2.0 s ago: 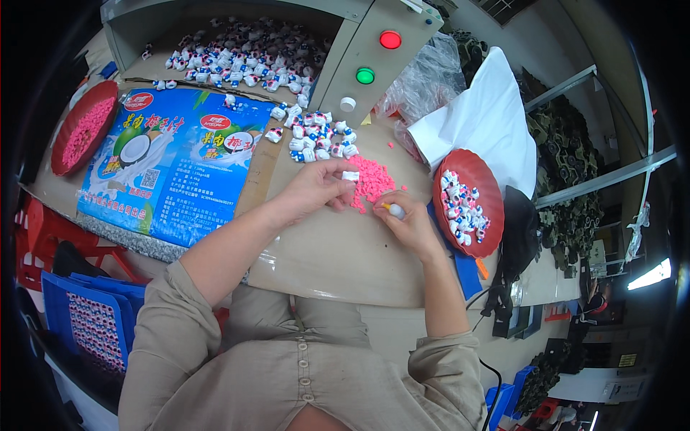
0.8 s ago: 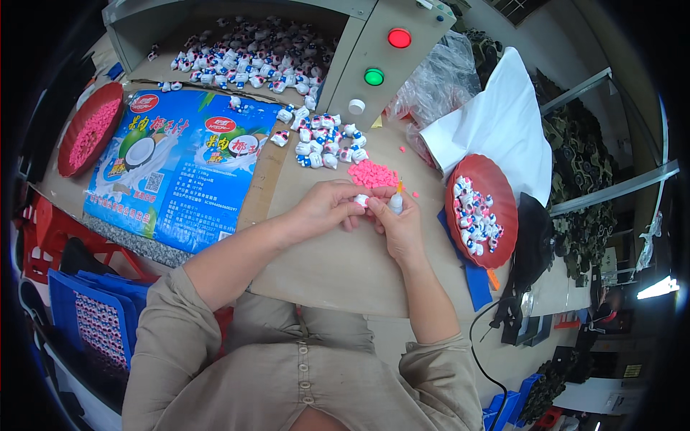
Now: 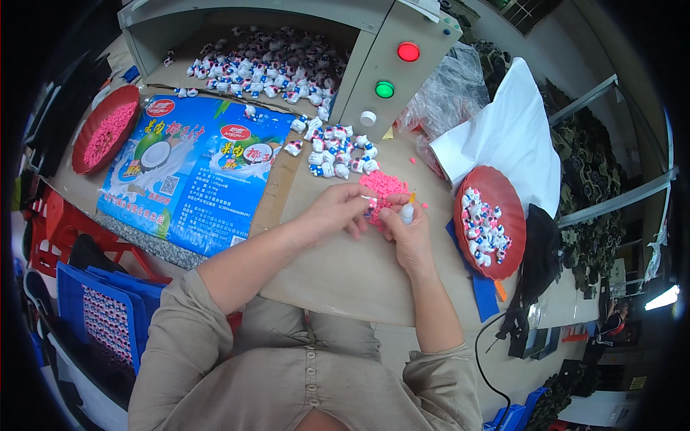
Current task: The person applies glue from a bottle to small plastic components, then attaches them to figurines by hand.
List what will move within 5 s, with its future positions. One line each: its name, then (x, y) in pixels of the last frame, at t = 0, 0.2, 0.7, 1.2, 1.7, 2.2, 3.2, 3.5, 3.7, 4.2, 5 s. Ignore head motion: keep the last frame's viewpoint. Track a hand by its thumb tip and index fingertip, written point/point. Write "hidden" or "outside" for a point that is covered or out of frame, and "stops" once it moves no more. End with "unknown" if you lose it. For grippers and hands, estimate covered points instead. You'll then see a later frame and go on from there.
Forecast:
small glue bottle with yellow nozzle: (406, 212) (408, 205) (424, 197) (420, 206) (416, 209) (414, 209) (413, 209) (413, 209) (414, 209) (424, 205) (393, 225)
small white and blue figurine: (369, 199) (356, 192) (325, 174) (342, 197) (342, 197) (342, 198) (343, 198) (343, 197) (342, 196) (342, 196) (336, 187)
small white and blue figurine: hidden hidden (344, 167) (364, 195) (364, 196) (364, 196) (364, 196) (364, 193) (364, 194) (364, 194) (358, 183)
left hand: (368, 203)/(377, 201) (346, 174)/(345, 172) (347, 177)/(349, 164) (368, 206)/(372, 192) (367, 207)/(372, 192) (367, 209)/(371, 194) (368, 207)/(372, 194) (367, 205)/(369, 194) (367, 205)/(369, 193) (368, 205)/(370, 192) (364, 192)/(364, 180)
right hand: (388, 211)/(388, 203) (414, 197)/(406, 192) (433, 196)/(425, 189) (418, 206)/(420, 201) (411, 211)/(415, 204) (407, 210)/(413, 204) (405, 210)/(413, 204) (405, 212)/(415, 204) (406, 210)/(416, 205) (416, 207)/(423, 201) (379, 233)/(391, 226)

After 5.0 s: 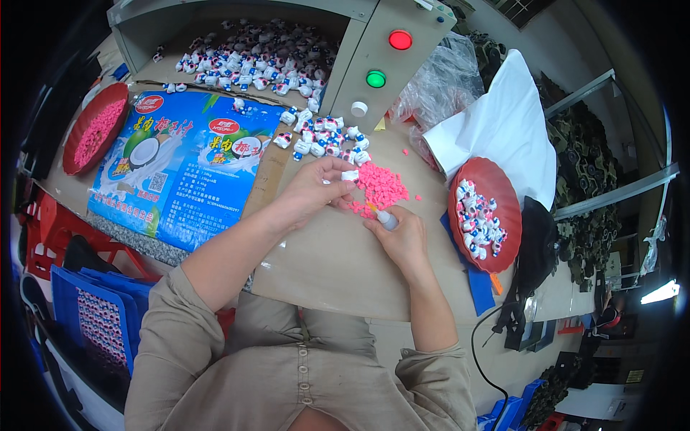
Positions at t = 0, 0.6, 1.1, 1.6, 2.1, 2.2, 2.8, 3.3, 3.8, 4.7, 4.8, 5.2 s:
small glue bottle with yellow nozzle: (386, 219) (406, 205) (399, 207) (395, 208) (399, 202) (402, 194) (413, 188) (421, 183) (425, 194) (409, 200) stops
small white and blue figurine: (327, 181) (341, 202) (340, 204) (340, 201) (340, 217) (338, 210) hidden hidden hidden hidden hidden hidden
small white and blue figurine: (349, 176) (365, 201) (362, 205) (362, 201) (363, 205) (359, 197) (476, 197) hidden hidden hidden hidden hidden
small white and blue figurine: (326, 162) (326, 162) (326, 162) (326, 162) (326, 162) (326, 162) (326, 162) (327, 163) (360, 184) stops
tiny pink plastic piece: hidden (372, 206) (368, 209) (366, 204) (364, 198) (361, 190) hidden hidden hidden hidden hidden hidden
left hand: (356, 185)/(356, 173) (365, 212)/(372, 198) (363, 215)/(371, 201) (365, 204)/(371, 199) (365, 202)/(370, 200) (364, 192)/(370, 193) (470, 195)/(469, 191) (324, 173)/(329, 158) (362, 187)/(368, 177) (363, 201)/(365, 185) stops
right hand: (372, 227)/(384, 220) (379, 208)/(381, 202) (374, 208)/(376, 204) (373, 209)/(373, 205) (376, 204)/(379, 202) (385, 198)/(385, 194) (408, 192)/(399, 183) (428, 183)/(425, 180) (428, 192)/(425, 187) (406, 201)/(407, 196) unknown

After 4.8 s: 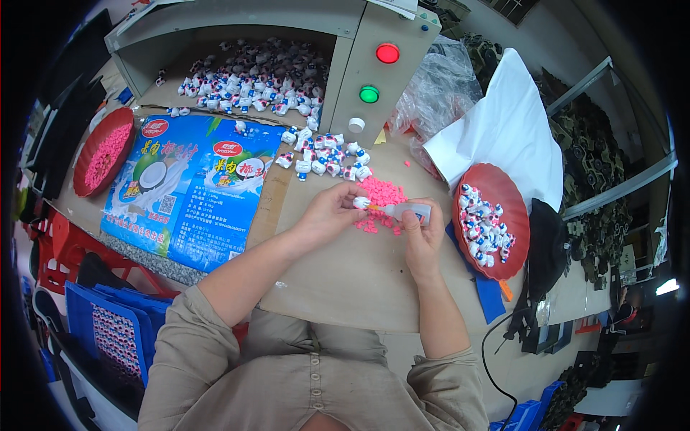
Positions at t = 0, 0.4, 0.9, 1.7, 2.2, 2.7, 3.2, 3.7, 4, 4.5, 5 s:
small glue bottle with yellow nozzle: (410, 212) (408, 213) (410, 212) (422, 200) (394, 231) (407, 221) (405, 220) (403, 220) (398, 221) (403, 207) (423, 203)
small white and blue figurine: (361, 203) (361, 202) (360, 200) (369, 203) (349, 180) (364, 200) (367, 211) (369, 210) (366, 209) (351, 202) (336, 194)
small white and blue figurine: (303, 168) (303, 168) (303, 168) (303, 168) (303, 168) (303, 168) (303, 168) (303, 168) (303, 168) (327, 180) (351, 193)
left hand: (366, 215)/(367, 199) (364, 215)/(366, 200) (364, 212)/(366, 196) (373, 214)/(375, 199) (356, 190)/(356, 176) (365, 212)/(372, 195) (369, 220)/(379, 205) (373, 217)/(381, 208) (369, 215)/(378, 207) (331, 176)/(327, 173) (354, 201)/(351, 190)

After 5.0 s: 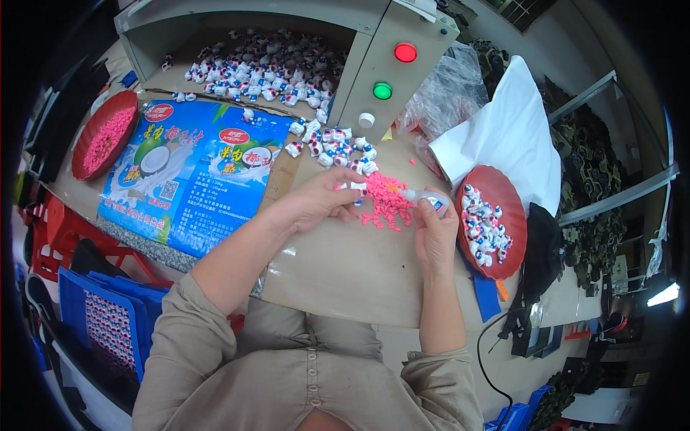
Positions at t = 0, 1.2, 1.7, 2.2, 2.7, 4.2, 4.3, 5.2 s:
small glue bottle with yellow nozzle: (427, 200) (414, 210) (412, 212) (412, 211) (413, 205) (411, 218) stops
small white and blue figurine: (342, 187) (346, 197) (346, 196) (344, 195) (348, 198) (355, 208) stops
small white and blue figurine: (358, 186) (363, 198) (363, 196) (361, 195) (365, 198) (372, 207) stops
tiny pink plastic piece: hidden (345, 200) (344, 198) (342, 197) (346, 200) (353, 210) stops
left hand: (359, 195)/(357, 184) (369, 211)/(369, 196) (369, 209)/(369, 195) (369, 208)/(367, 193) (369, 202)/(369, 190) (373, 219)/(381, 203) (373, 222)/(380, 206) (374, 220)/(383, 201)
right hand: (428, 198)/(428, 189) (407, 211)/(413, 204) (403, 213)/(414, 204) (403, 213)/(413, 205) (411, 207)/(420, 190) (387, 214)/(387, 211) stops

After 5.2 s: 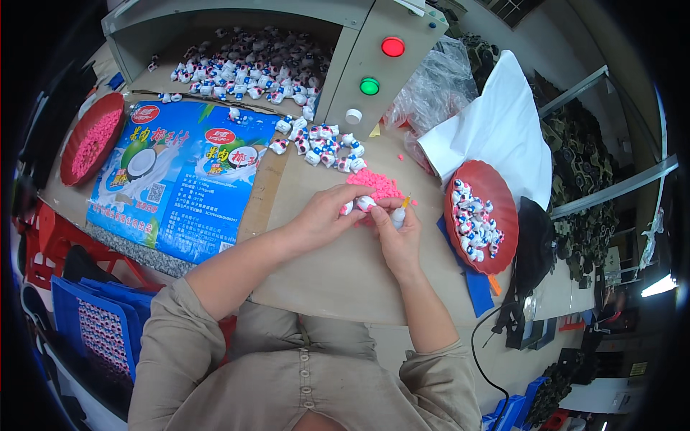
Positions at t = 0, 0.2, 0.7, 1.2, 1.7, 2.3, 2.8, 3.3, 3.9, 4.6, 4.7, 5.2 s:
small glue bottle with yellow nozzle: (398, 215) (400, 216) (400, 219) (398, 213) (393, 215) (399, 200) (381, 195) (402, 199) (417, 187) (414, 205) stops
small white and blue figurine: (346, 208) (345, 207) (349, 215) (341, 202) (342, 202) (331, 184) hidden hidden hidden hidden hidden hidden
small white and blue figurine: (365, 203) (365, 204) (366, 213) (362, 202) (361, 204) (354, 188) hidden hidden hidden hidden hidden hidden
small white and blue figurine: hidden hidden hidden hidden hidden hidden hidden hidden (349, 172) (359, 191) stops
tiny pink plastic piece: (371, 209) (372, 209) (370, 217) (368, 206) (365, 208) (360, 186) hidden hidden hidden hidden hidden hidden
left hand: (363, 216)/(373, 198) (364, 216)/(373, 195) (362, 222)/(376, 206) (363, 208)/(371, 196) (363, 208)/(369, 201) (363, 191)/(364, 185) (466, 209)/(462, 201) (408, 162)/(413, 150) (345, 163)/(349, 162) (363, 203)/(368, 185) stops
right hand: (376, 210)/(378, 206) (378, 209)/(378, 204) (376, 216)/(378, 211) (374, 211)/(374, 204) (372, 213)/(372, 208) (386, 198)/(384, 189) (383, 193)/(380, 187) (411, 192)/(403, 181) (424, 188)/(422, 180) (416, 203)/(415, 198) (413, 204)/(412, 199) (410, 204)/(410, 201)

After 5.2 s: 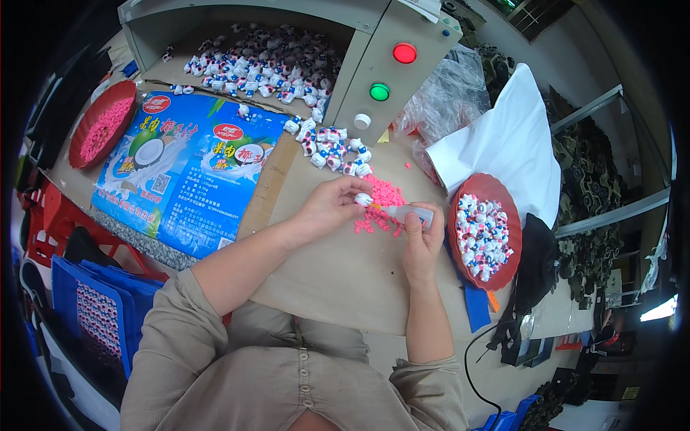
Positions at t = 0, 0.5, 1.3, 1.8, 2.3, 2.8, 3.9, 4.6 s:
small glue bottle with yellow nozzle: (413, 215) (413, 216) (411, 218) (411, 218) (414, 217) (420, 213) (410, 230) (414, 228)
small white and blue figurine: (363, 199) (365, 200) (363, 197) (363, 199) (363, 199) (362, 196) (367, 190) (377, 216)
left hand: (364, 212)/(372, 191) (365, 212)/(373, 193) (367, 209)/(370, 189) (365, 211)/(370, 189) (366, 209)/(371, 188) (365, 209)/(371, 187) (369, 198)/(374, 185) (375, 225)/(385, 210)
right hand: (413, 214)/(413, 211) (411, 214)/(412, 210) (404, 219)/(412, 213) (409, 216)/(414, 212) (411, 215)/(413, 212) (419, 212)/(421, 208) (396, 232)/(410, 233) (385, 226)/(390, 220)

